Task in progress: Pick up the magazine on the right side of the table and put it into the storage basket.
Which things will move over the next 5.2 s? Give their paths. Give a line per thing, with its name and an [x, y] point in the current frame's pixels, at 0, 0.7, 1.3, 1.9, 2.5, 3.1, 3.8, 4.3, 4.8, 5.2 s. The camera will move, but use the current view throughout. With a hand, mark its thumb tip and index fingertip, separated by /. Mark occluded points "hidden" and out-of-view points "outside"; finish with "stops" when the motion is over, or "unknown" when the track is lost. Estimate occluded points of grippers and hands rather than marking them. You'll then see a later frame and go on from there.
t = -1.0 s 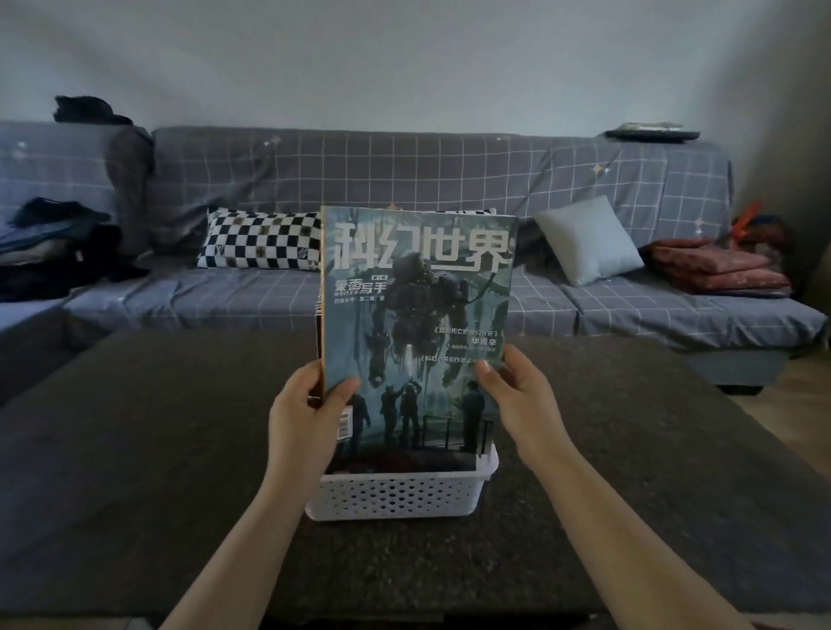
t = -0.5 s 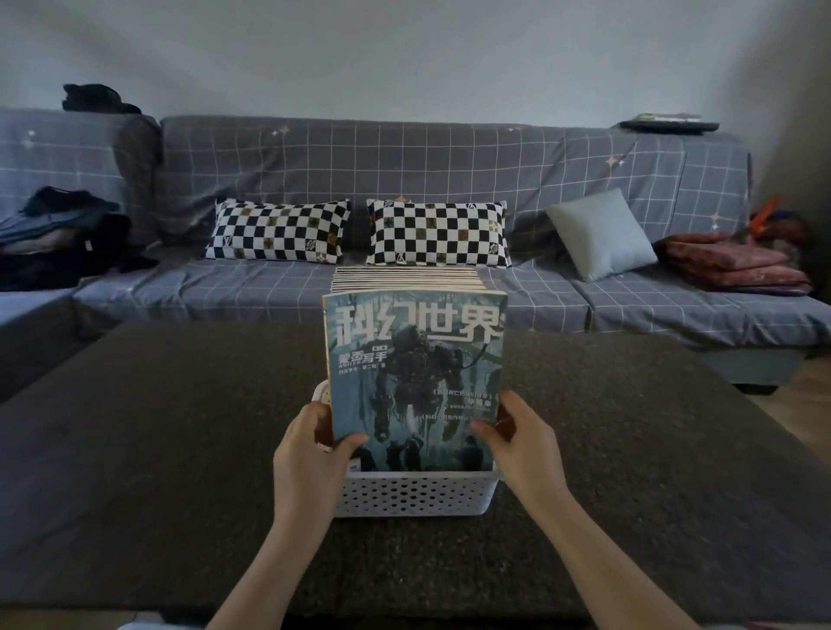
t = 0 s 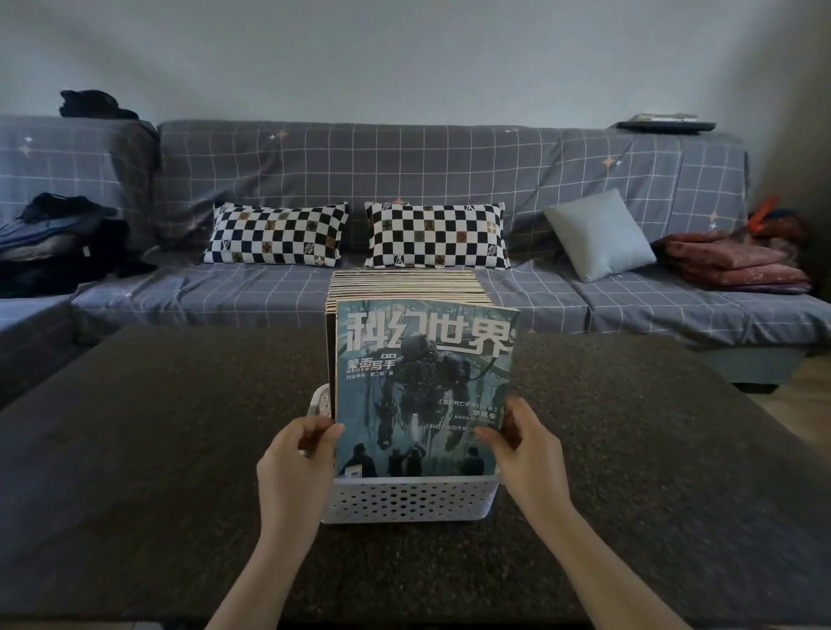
blue sci-fi magazine with robot cover: [419, 396] [423, 395] [422, 394] [408, 402] [413, 403] [414, 406] [412, 407] [411, 407] [452, 400] [580, 368]
white perforated storage basket: [409, 498] [409, 498] [409, 498] [409, 498] [409, 498] [409, 498] [409, 498] [403, 496] [446, 488] [570, 445]
stack of magazines: [409, 287] [407, 288] [410, 286] [409, 297] [412, 298] [413, 298] [411, 297] [409, 298] [453, 294] [580, 277]
left hand: [335, 422]/[333, 421] [375, 360]/[342, 308] [370, 348]/[339, 303] [364, 347]/[340, 307] [319, 353]/[351, 344] [309, 348]/[358, 348] [367, 393]/[342, 359] [356, 447]/[323, 410] [397, 439]/[371, 405] [537, 396]/[503, 376]
right hand: [476, 425]/[485, 408] [460, 366]/[473, 325] [467, 348]/[467, 287] [451, 343]/[458, 296] [495, 341]/[451, 345] [507, 345]/[462, 348] [450, 396]/[463, 361] [454, 434]/[466, 414] [497, 429]/[507, 407] [615, 393]/[618, 391]

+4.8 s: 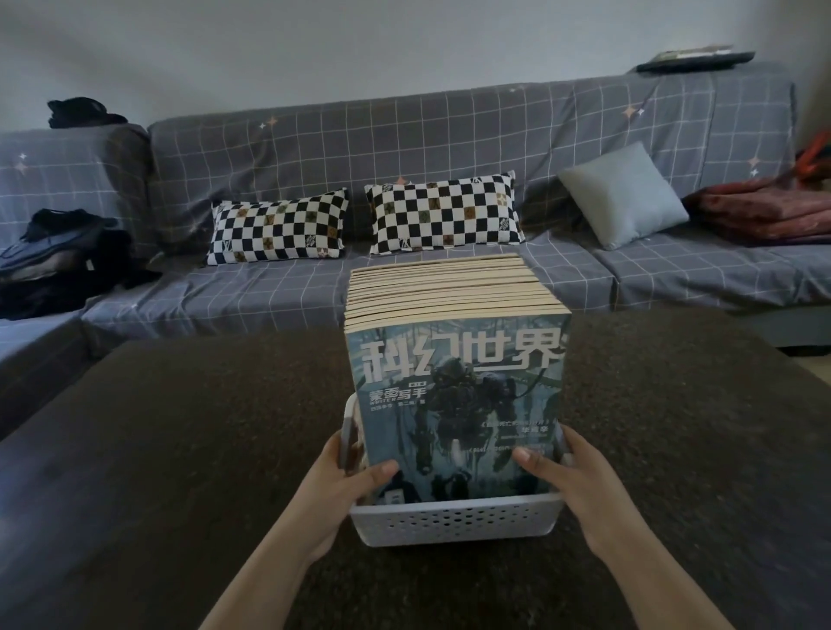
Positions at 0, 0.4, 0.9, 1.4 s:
blue sci-fi magazine with robot cover: [458, 416] [611, 362] [706, 290] [723, 265]
white perforated storage basket: [457, 520] [611, 451] [704, 361] [715, 335]
stack of magazines: [451, 291] [604, 254] [699, 208] [715, 193]
left hand: [395, 470]/[367, 425] [560, 402]/[519, 377] [667, 322]/[622, 312] [683, 296]/[637, 292]
right hand: [512, 452]/[525, 418] [655, 392]/[658, 386] [746, 307]/[759, 319] [756, 284]/[765, 295]

